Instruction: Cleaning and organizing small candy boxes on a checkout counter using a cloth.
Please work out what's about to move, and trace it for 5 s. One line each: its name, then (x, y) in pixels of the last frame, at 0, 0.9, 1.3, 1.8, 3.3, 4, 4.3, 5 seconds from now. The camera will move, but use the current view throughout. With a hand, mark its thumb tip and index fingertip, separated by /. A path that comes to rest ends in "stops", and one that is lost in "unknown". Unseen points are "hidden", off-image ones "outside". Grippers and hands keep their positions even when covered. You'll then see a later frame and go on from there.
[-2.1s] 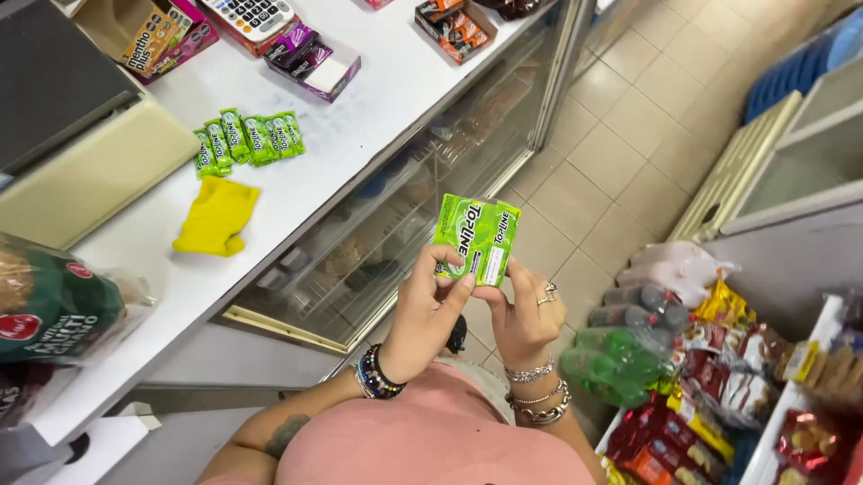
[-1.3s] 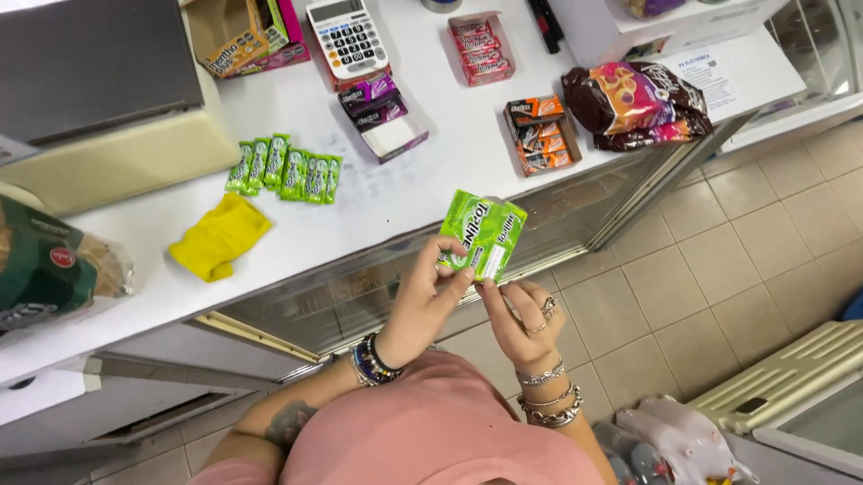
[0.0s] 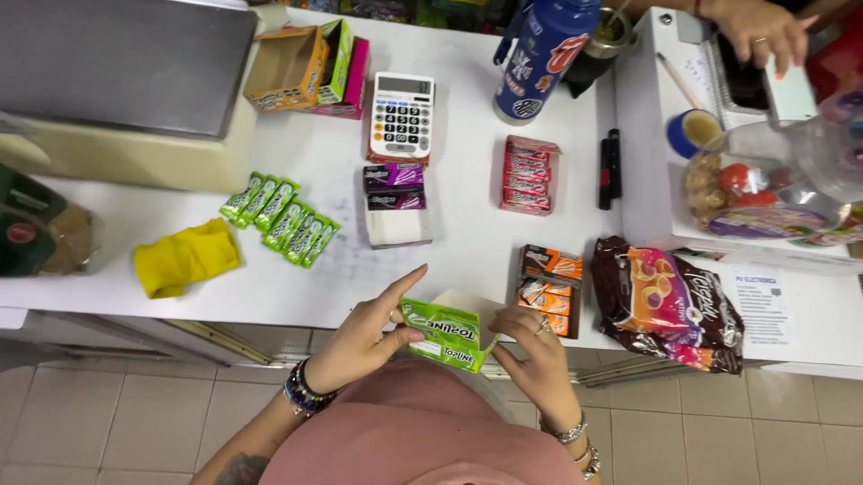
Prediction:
green Topline display box: (448, 330) (440, 288) (440, 288) (440, 288) (454, 291) (464, 271) (465, 276) (462, 279)
yellow cloth: (186, 257) (178, 246) (227, 274) (468, 343) (493, 333) (470, 272) (459, 274) (445, 319)
left hand: (423, 332)/(424, 269) (190, 269)/(194, 254) (204, 283)/(210, 285) (408, 290)/(418, 261) (445, 299)/(455, 235) (425, 340)/(455, 246) (428, 334)/(459, 238) (423, 335)/(453, 245)
right hand: (492, 340)/(491, 329) (376, 304)/(378, 295) (317, 333)/(335, 298) (464, 375)/(484, 364) (488, 360)/(519, 343) (457, 290)/(476, 271) (446, 294)/(460, 273) (450, 331)/(442, 308)

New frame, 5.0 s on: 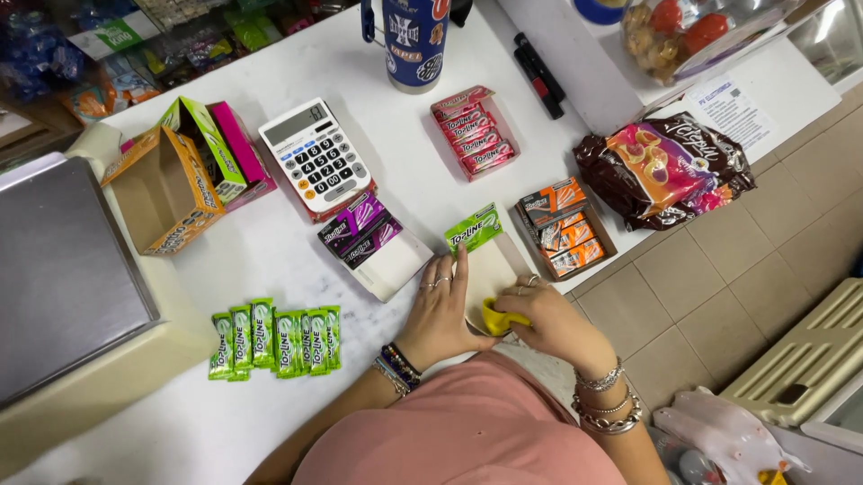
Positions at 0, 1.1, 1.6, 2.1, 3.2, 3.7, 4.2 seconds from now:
green Topline display box: (488, 269) (486, 265) (472, 256) (484, 250) stops
yellow cloth: (502, 318) (497, 263) (518, 291) (414, 397) (427, 381) (449, 360) (472, 308)
green Topline gum pack: (287, 342) (287, 342) (287, 342) (287, 342) (282, 347) (446, 338) (476, 288)
left hand: (491, 345)/(462, 248) (499, 339)/(460, 243) (478, 323)/(451, 270) (379, 408)/(372, 393) (281, 367)/(270, 369) (441, 367)/(435, 321) (446, 339)/(457, 274)
right hand: (511, 323)/(490, 308) (498, 276)/(510, 263) (543, 281)/(540, 248) (416, 419)/(419, 392) (449, 379)/(435, 355) (448, 394)/(455, 321) (457, 310)/(470, 276)

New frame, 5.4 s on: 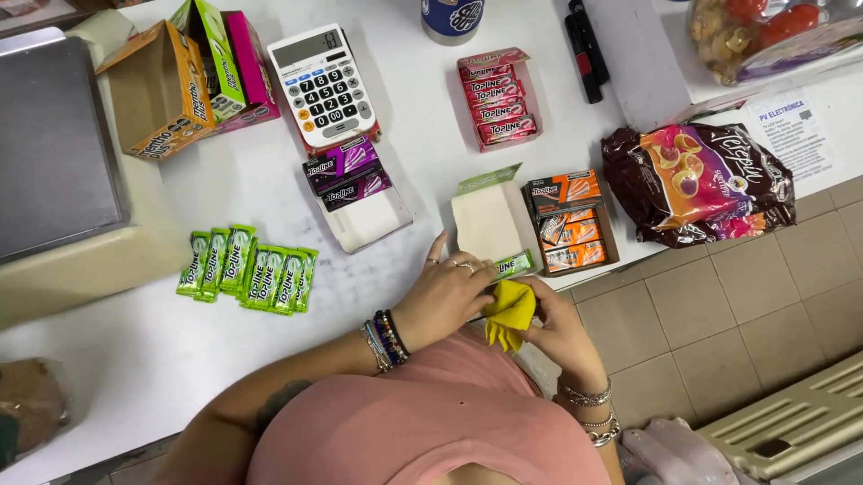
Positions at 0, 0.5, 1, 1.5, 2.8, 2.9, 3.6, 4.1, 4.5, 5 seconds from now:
green Topline display box: (494, 226) (494, 226) (494, 226) (494, 226) (494, 226) (494, 226) (494, 226) (494, 226) (494, 226) (493, 201)
yellow cloth: (510, 311) (508, 309) (494, 277) (425, 302) (460, 281) (465, 281) (461, 291) (633, 281) (609, 302) (590, 294)
green Topline gum pack: (510, 267) (500, 247) stops
green Topline gum pack: (305, 279) (305, 279) (304, 259) (315, 271) (446, 281) (432, 301) (465, 273) (488, 234) (494, 222) (508, 231)
left hand: (491, 298)/(494, 271) (384, 261)/(366, 258) (318, 277)/(309, 259) (305, 302)/(308, 276) (414, 321)/(438, 261) (416, 321)/(437, 266) (421, 309)/(446, 243) (450, 252)/(464, 245) (484, 235)/(476, 216) (499, 260)/(509, 216)
right hand: (502, 323)/(505, 285) (504, 326)/(508, 281) (488, 294)/(499, 253) (424, 314)/(424, 272) (444, 280)/(460, 255) (452, 276)/(470, 254) (440, 295)/(458, 265) (641, 257)/(660, 251) (611, 284)/(622, 277) (590, 275)/(606, 261)

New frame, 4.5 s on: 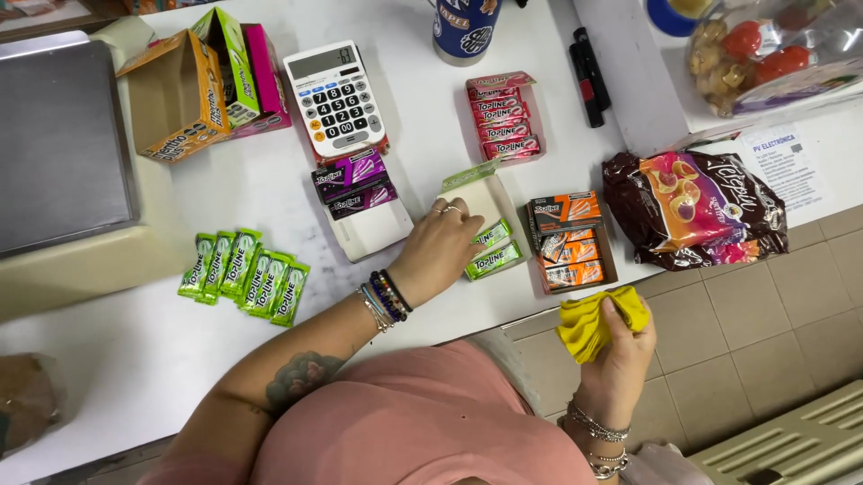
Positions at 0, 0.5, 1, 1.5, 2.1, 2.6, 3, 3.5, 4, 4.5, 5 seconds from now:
yellow cloth: (601, 321) (582, 312) (518, 314) (416, 335) (421, 315) (492, 301) (639, 291) (522, 315) (493, 304) (492, 299) (500, 295)
green Topline gum pack: (289, 294) (289, 294) (289, 294) (303, 303) (417, 287) (483, 291) (495, 255) (496, 220) (495, 214) (482, 190) (475, 194)
left hand: (481, 250)/(474, 231) (495, 275)/(506, 233) (429, 297)/(421, 281) (304, 326)/(280, 320) (411, 323)/(411, 289) (442, 334)/(480, 295) (462, 265)/(483, 249) (480, 235)/(483, 234) (482, 218)/(491, 201) (463, 206)/(473, 206) (369, 226)/(361, 213)
right hand: (603, 303)/(614, 296) (584, 293)/(599, 280) (528, 313)/(521, 276) (428, 336)/(415, 300) (406, 335)/(435, 270) (477, 291)/(503, 267) (643, 272)/(666, 263) (508, 315)/(516, 284) (494, 313)/(485, 279) (501, 310)/(488, 276) (484, 302)/(490, 269)

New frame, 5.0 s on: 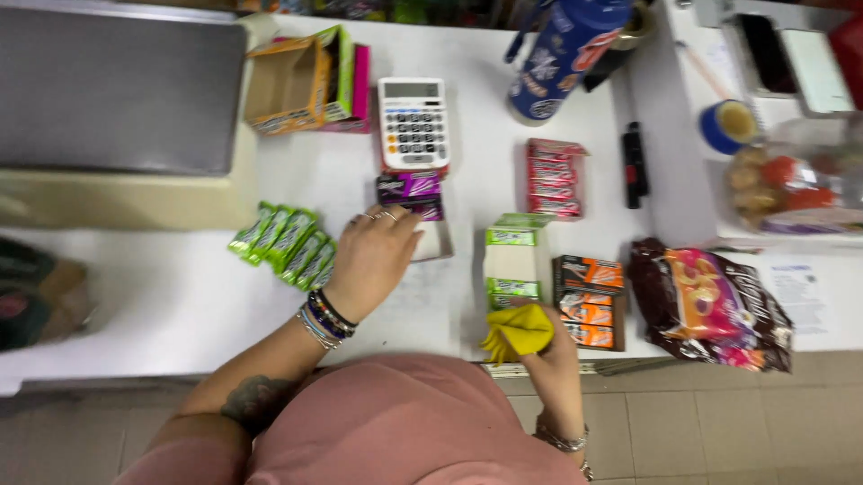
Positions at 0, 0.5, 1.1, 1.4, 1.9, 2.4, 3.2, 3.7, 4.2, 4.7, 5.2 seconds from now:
yellow cloth: (518, 331) (479, 337) (400, 330) (383, 352) (425, 359) (545, 357) (521, 325) (541, 320) (467, 307) (454, 287) (469, 296)
green Topline gum pack: (318, 267) (346, 270) (363, 292) (389, 339) (385, 363) (489, 285) (520, 251) (511, 253) stops
green Topline gum pack: (305, 256) (305, 256) (305, 256) (305, 256) (305, 256) (305, 256) (305, 256) (320, 265) (333, 272) (396, 255) (470, 270)
left hand: (420, 236)/(417, 223) (335, 296)/(320, 282) (340, 313)/(336, 282) (341, 360)/(370, 333) (369, 367)/(391, 348) (461, 277)/(478, 272) (486, 251)/(496, 256) (369, 273)/(358, 268) (321, 300)/(311, 294) (382, 272)/(375, 265) (431, 290)/(453, 249)
right hand: (502, 334)/(514, 306) (480, 336)/(488, 318) (377, 350)/(410, 310) (351, 349)/(386, 323) (413, 344)/(424, 335) (541, 340)/(555, 335) (515, 331)/(520, 302) (536, 330)/(548, 294) (456, 319)/(470, 289) (442, 304)/(457, 275) (445, 296)/(462, 271)

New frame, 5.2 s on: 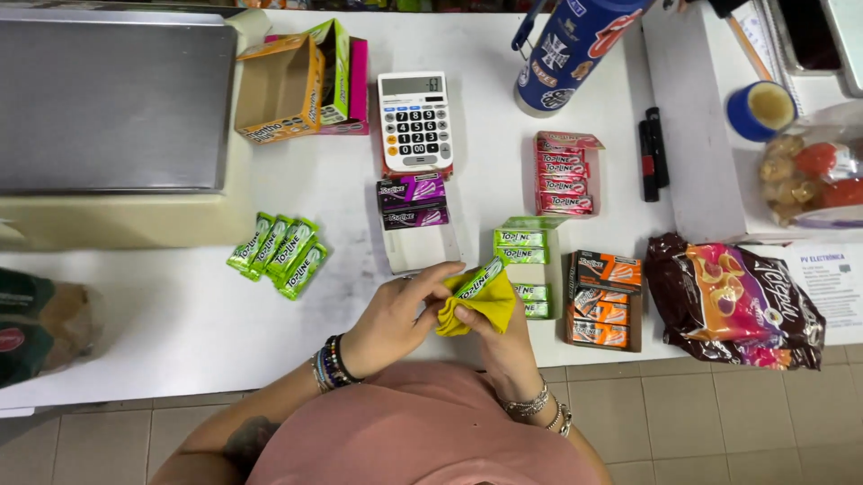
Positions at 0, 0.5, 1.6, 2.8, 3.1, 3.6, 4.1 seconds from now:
yellow cloth: (479, 304) (566, 294) (531, 347) (453, 315) (459, 315) (449, 316) (448, 317)
green Topline gum pack: (479, 280) (492, 303) (531, 274) (513, 273) stops
green Topline gum pack: (251, 241) (251, 241) (251, 241) (251, 241) (253, 235) (279, 247) (280, 251)
green Topline gum pack: (270, 245) (270, 245) (270, 245) (305, 249) (294, 248) stops
green Topline gum pack: (291, 248) (291, 248) (291, 248) (322, 252) (315, 255) stops
green Topline gum pack: (302, 269) (302, 269) (302, 269) (347, 288) stops
left hand: (439, 302)/(460, 260) (462, 313)/(488, 285) (521, 307)/(538, 264) (338, 284)/(314, 260) (271, 262)/(264, 257) (267, 277)/(260, 259) (254, 272)/(256, 272)
right hand: (454, 305)/(471, 277) (556, 279)/(580, 274) (522, 350)/(522, 326) (435, 318)/(448, 295) (441, 319)/(453, 293) (429, 322)/(439, 300) (428, 327)/(438, 301)

